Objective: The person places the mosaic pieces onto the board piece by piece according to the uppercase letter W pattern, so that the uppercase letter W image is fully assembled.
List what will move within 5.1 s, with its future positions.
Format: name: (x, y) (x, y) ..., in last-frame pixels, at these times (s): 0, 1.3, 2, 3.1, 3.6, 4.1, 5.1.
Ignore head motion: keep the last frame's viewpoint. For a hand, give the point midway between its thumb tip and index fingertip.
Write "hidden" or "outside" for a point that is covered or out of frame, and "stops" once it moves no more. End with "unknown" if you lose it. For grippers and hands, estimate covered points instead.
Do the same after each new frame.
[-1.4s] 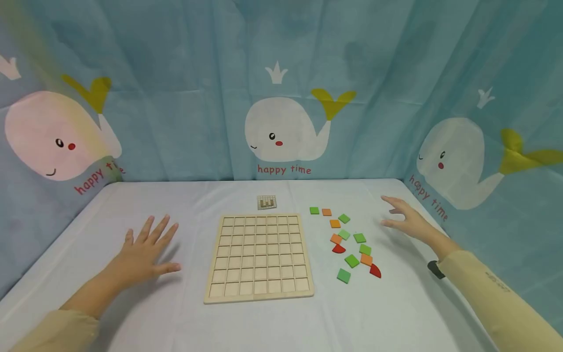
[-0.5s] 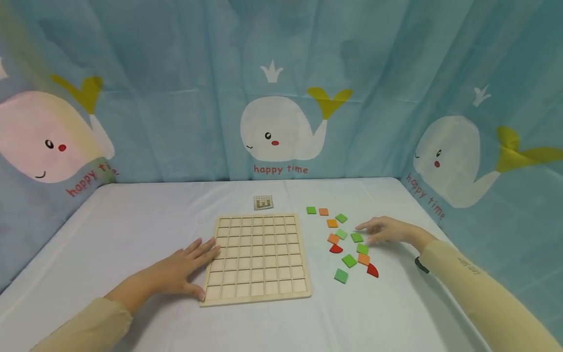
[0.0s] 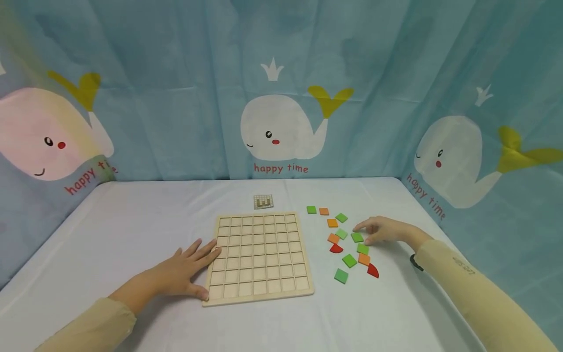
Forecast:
green square tile: (357, 237) (357, 232) (344, 227) (305, 232) (295, 234) (287, 236) (282, 236)
right hand: (354, 240) (355, 236) (340, 232) (302, 236) (292, 238) (282, 239) (280, 237)

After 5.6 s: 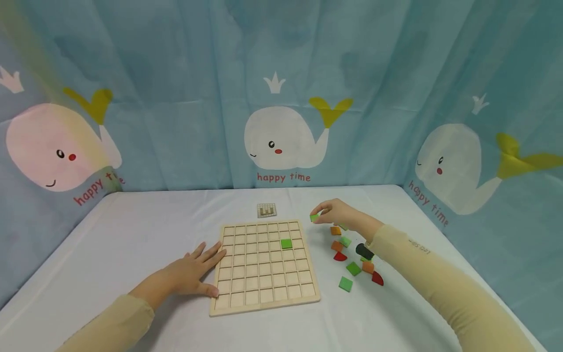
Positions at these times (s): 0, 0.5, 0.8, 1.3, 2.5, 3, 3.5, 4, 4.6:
orange square tile: (327, 218) (327, 218) (327, 218) (327, 219) (333, 219) (336, 215) (329, 220) (320, 226) (310, 234)
right hand: (308, 219) (322, 214) (323, 221) (324, 223) (329, 222) (333, 220) (327, 224) (318, 230) (308, 238)

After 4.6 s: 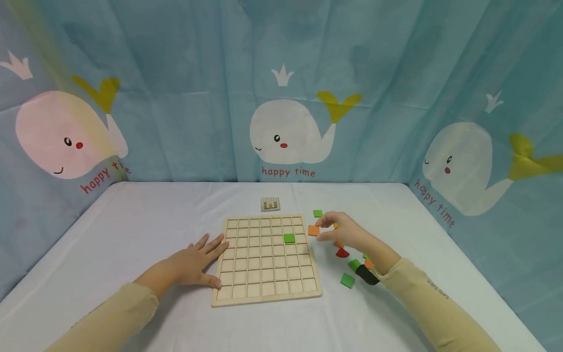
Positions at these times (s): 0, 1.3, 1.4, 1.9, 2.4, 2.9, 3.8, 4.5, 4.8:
orange square tile: (314, 231) (294, 245) (293, 245) stops
right hand: (311, 234) (290, 249) (289, 249) (287, 252) (286, 252) (286, 252) (313, 224) (337, 226) (343, 230)

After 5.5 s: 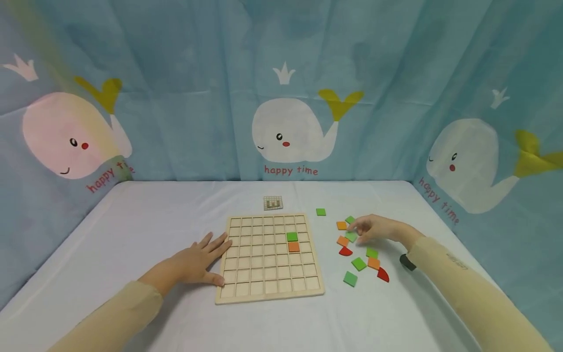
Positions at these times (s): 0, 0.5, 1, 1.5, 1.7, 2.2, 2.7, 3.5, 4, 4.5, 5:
light green square tile: (351, 237) (351, 236) (352, 236) (353, 235) (349, 236) (343, 233) (332, 234) (316, 250) (308, 256) (304, 255) (299, 256)
right hand: (347, 240) (346, 240) (348, 240) (349, 239) (346, 241) (341, 239) (330, 239) (312, 255) (304, 261) (299, 262) (294, 261)

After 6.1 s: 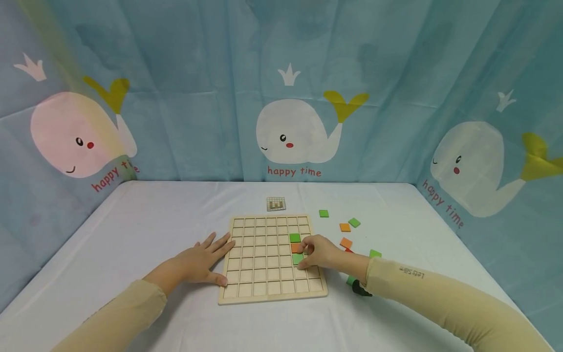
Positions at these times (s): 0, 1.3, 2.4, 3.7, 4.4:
red quarter-circle tile: (349, 251) (349, 251) (349, 253) (335, 249) (322, 259)
right hand: (293, 264) (341, 251) (344, 259) (330, 249) (315, 260)

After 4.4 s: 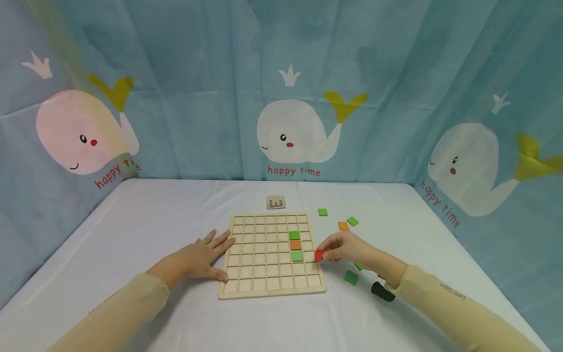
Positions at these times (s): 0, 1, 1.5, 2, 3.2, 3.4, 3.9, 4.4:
red quarter-circle tile: (320, 255) (304, 266) (299, 267) stops
right hand: (314, 257) (299, 268) (294, 267) (293, 268) (335, 227) (341, 223) (348, 219) (350, 222)

